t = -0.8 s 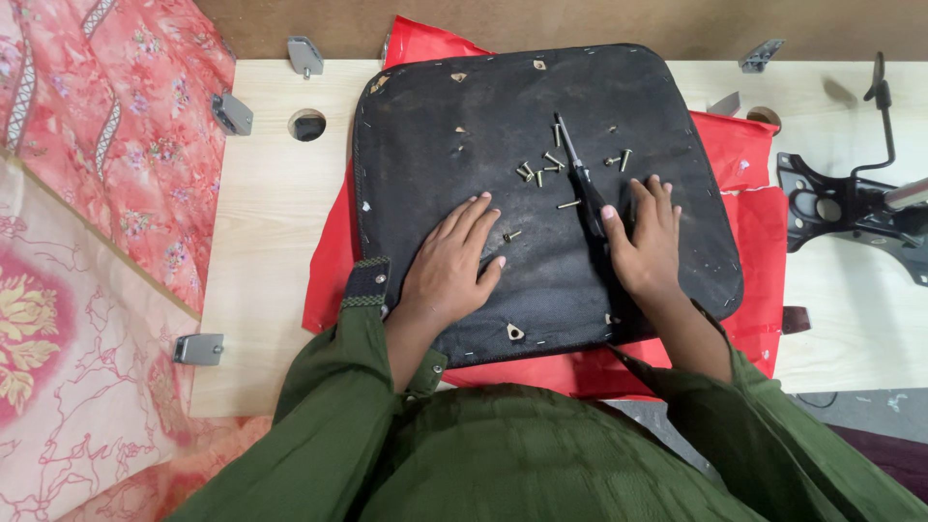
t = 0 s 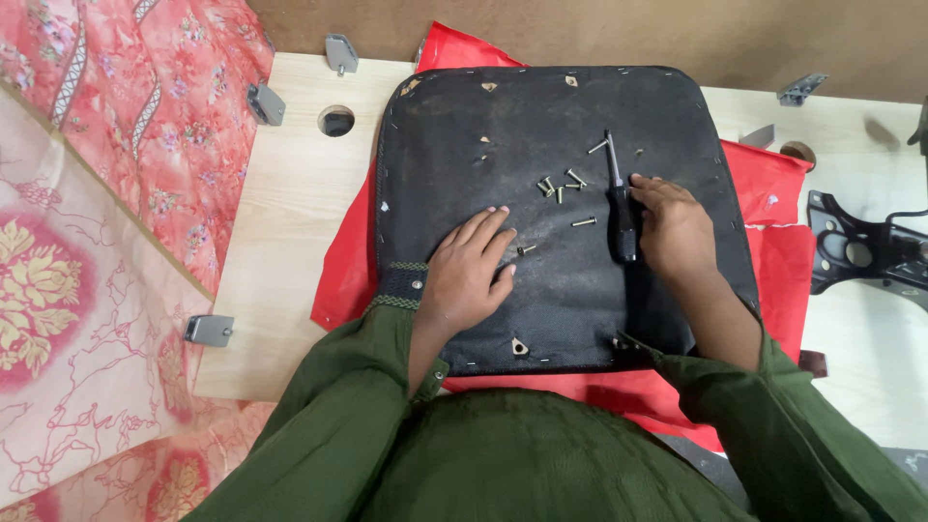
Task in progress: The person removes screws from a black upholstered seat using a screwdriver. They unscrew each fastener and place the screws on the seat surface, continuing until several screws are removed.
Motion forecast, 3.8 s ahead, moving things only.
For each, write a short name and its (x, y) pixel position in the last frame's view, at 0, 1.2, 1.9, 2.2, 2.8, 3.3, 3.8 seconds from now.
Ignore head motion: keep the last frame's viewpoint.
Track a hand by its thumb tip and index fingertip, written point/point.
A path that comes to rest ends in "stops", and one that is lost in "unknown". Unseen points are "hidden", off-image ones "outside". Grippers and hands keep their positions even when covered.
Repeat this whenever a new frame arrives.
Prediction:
long metal screw: (597, 146) (597, 146) (596, 168) (595, 176) (604, 180) stops
long metal screw: hidden (607, 196) (587, 197) (579, 198) stops
left hand: (510, 268)/(510, 232) (510, 268)/(512, 233) (509, 265)/(511, 231) (510, 263)/(511, 230) (511, 266)/(512, 218) (521, 274)/(512, 221) (565, 248)/(542, 187)
right hand: (652, 212)/(632, 192) (601, 200)/(608, 189) (575, 178)/(578, 158) (588, 181)/(583, 170) (603, 269)/(611, 241) (596, 288)/(604, 252) (619, 260)/(634, 220)

